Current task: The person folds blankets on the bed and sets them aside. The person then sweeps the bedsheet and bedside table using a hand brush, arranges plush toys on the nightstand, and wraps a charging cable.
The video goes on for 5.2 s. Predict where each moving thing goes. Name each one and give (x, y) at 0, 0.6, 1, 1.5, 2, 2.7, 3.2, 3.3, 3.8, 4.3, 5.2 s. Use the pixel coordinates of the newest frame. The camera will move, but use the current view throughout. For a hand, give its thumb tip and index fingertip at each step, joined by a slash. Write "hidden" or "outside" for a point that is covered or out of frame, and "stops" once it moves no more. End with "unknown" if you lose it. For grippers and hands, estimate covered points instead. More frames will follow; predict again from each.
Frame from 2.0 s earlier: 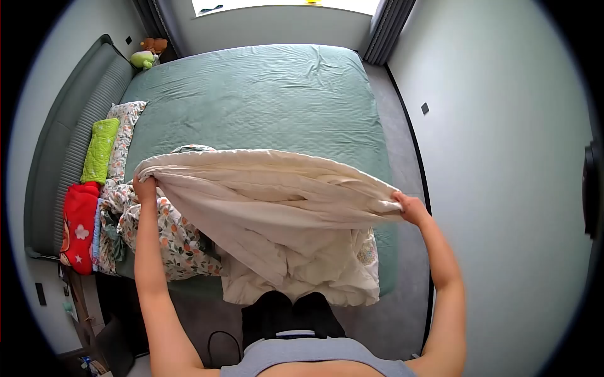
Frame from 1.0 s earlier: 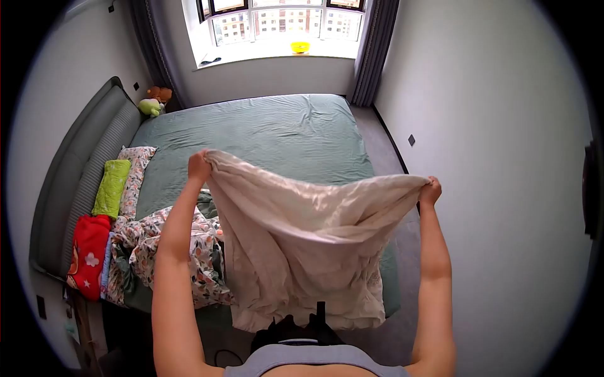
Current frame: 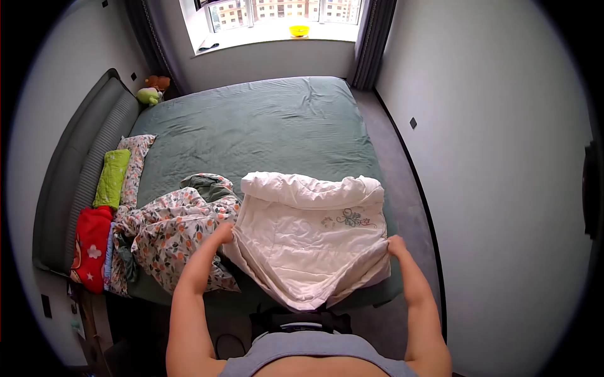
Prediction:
white embroidered quilt: (311, 236) (306, 178) (306, 231) (304, 223) (307, 218) (312, 222) (321, 150) (323, 169) (320, 236) (318, 235) (287, 227)
left hand: (231, 234)/(232, 231) (165, 221)/(165, 217) (225, 309)/(229, 305) (242, 238)/(228, 234) (263, 228)/(262, 232) (244, 218)/(245, 218) (214, 174)/(219, 168) (221, 204)/(221, 196) (260, 260)/(252, 261) (233, 275)/(229, 272) (240, 248)/(242, 244)
right hand: (388, 243)/(389, 244) (444, 222)/(444, 222) (400, 289)/(400, 291) (369, 240)/(378, 234) (364, 222)/(366, 227) (386, 217)/(389, 219) (434, 177)/(431, 179) (429, 200)/(426, 201) (392, 253)/(394, 256) (414, 252)/(413, 254) (268, 265)/(264, 252)

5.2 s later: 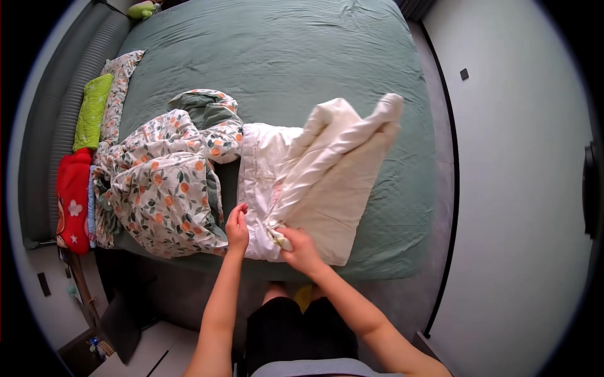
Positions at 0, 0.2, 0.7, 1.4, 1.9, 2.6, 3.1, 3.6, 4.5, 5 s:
white embroidered quilt: (316, 187) (291, 191) (285, 189) (296, 202) (112, 201) (106, 243) (68, 219) (48, 207) (61, 208) (61, 208)
left hand: (241, 211)/(244, 203) (238, 220)/(228, 214) (243, 206)/(237, 207) (272, 239)/(264, 220) (109, 295)/(92, 275) (93, 261)/(95, 250) (50, 223)/(52, 214) (36, 216)/(34, 213) (68, 217)/(65, 209) (129, 203)/(121, 182)
right hand: (283, 249)/(279, 228) (247, 271)/(240, 250) (329, 227)/(344, 216) (339, 232)/(346, 222) (177, 252)/(180, 234) (110, 246)/(111, 248) (58, 203)/(61, 207) (52, 224)/(57, 220) (102, 238)/(109, 233) (130, 237)/(132, 220)

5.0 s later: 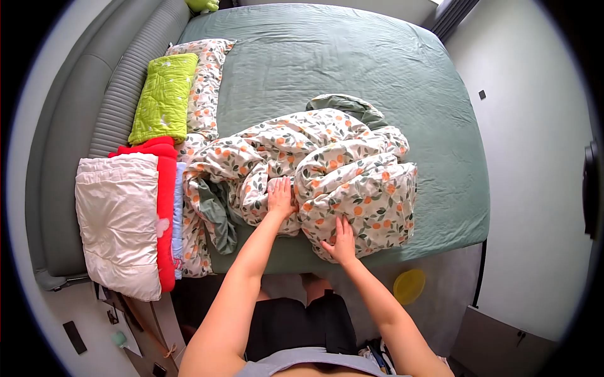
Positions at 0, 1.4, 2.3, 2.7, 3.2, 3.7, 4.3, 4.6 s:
orange-print duvet with green back: (316, 177) (317, 193) (332, 209) (311, 214) (309, 209) (414, 140) (405, 128) (396, 137)
left hand: (296, 204)/(287, 177) (334, 189)/(315, 177) (368, 180)/(349, 159) (248, 228)/(241, 225) (284, 243)/(286, 242) (387, 86)/(395, 85) (404, 204)/(395, 188) (389, 234)/(384, 225)
right hand: (323, 243)/(339, 217) (405, 226)/(404, 223) (392, 240)/(386, 228) (384, 185)/(388, 184) (351, 191)/(350, 193) (506, 132)/(493, 123) (429, 209)/(429, 212) (416, 216)/(412, 217)

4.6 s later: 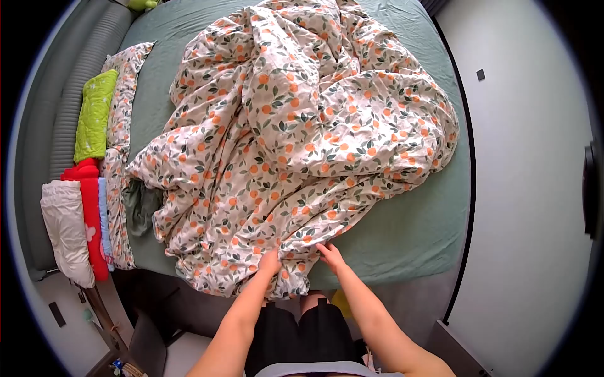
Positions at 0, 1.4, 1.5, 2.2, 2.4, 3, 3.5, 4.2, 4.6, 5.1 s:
orange-print duvet with green back: (288, 137) (252, 203) (245, 217) (242, 183) (251, 177) (244, 150) (234, 161) (205, 164) (274, 176) (304, 166)
left hand: (280, 261)/(277, 248) (149, 272)/(156, 264) (116, 263)/(121, 257) (258, 297)/(254, 274) (252, 263)/(256, 249) (149, 284)/(142, 278) (272, 221)/(253, 190) (200, 269)/(205, 259) (268, 188)/(257, 172) (320, 214)/(321, 197)
right hand: (317, 245)/(319, 243) (300, 309)/(302, 301) (284, 332)/(284, 325) (273, 306)/(271, 300) (318, 284)/(321, 279) (354, 142)/(357, 137) (242, 320)/(231, 311) (269, 209)/(277, 201) (421, 290)/(423, 292) (384, 195)/(399, 170)

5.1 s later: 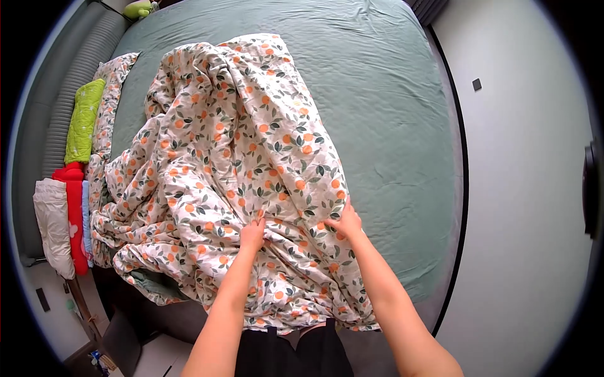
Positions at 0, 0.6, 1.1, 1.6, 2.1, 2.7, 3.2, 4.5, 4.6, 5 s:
orange-print duvet with green back: (241, 188) (265, 195) (264, 185) (259, 226) (276, 231) (321, 165) (294, 217) (254, 342) (255, 354) outside
left hand: (263, 235)/(265, 218) (309, 225)/(305, 214) (224, 181)/(218, 168) (250, 197)/(239, 169) (221, 188)/(224, 173) (263, 192)/(256, 172) (267, 271)/(269, 262) (247, 369)/(265, 366) (239, 368)/(269, 365) outside
right hand: (329, 221)/(349, 194) (392, 293)/(399, 291) (386, 207)/(389, 198) (410, 239)/(424, 233) (393, 235)/(395, 230) (396, 214)/(411, 204) (336, 305)/(349, 299) outside/(309, 376) outside outside/(347, 372)

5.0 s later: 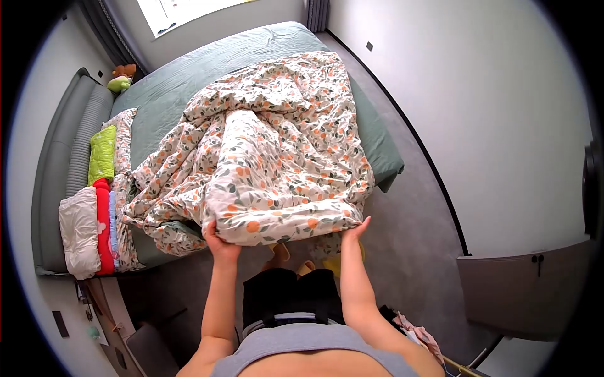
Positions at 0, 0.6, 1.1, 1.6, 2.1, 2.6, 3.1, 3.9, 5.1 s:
orange-print duvet with green back: (264, 156) (261, 157) (260, 122) (268, 87) (274, 109) (297, 109) (286, 122) (205, 159) (183, 159)
left hand: (211, 219)/(221, 208) (201, 232)/(194, 230) (228, 165)/(226, 165) (236, 93)/(230, 98) (252, 143)/(252, 149) (295, 161)/(285, 160) (323, 158)/(309, 158) (184, 232)/(168, 236) (161, 197)/(165, 197)
right hand: (371, 217)/(355, 205) (381, 210)/(373, 204) (349, 156)/(341, 158) (325, 89)/(326, 88) (338, 126)/(338, 133) (389, 131)/(397, 130) (354, 143)/(357, 138) (213, 216)/(211, 213) (204, 159)/(219, 164)

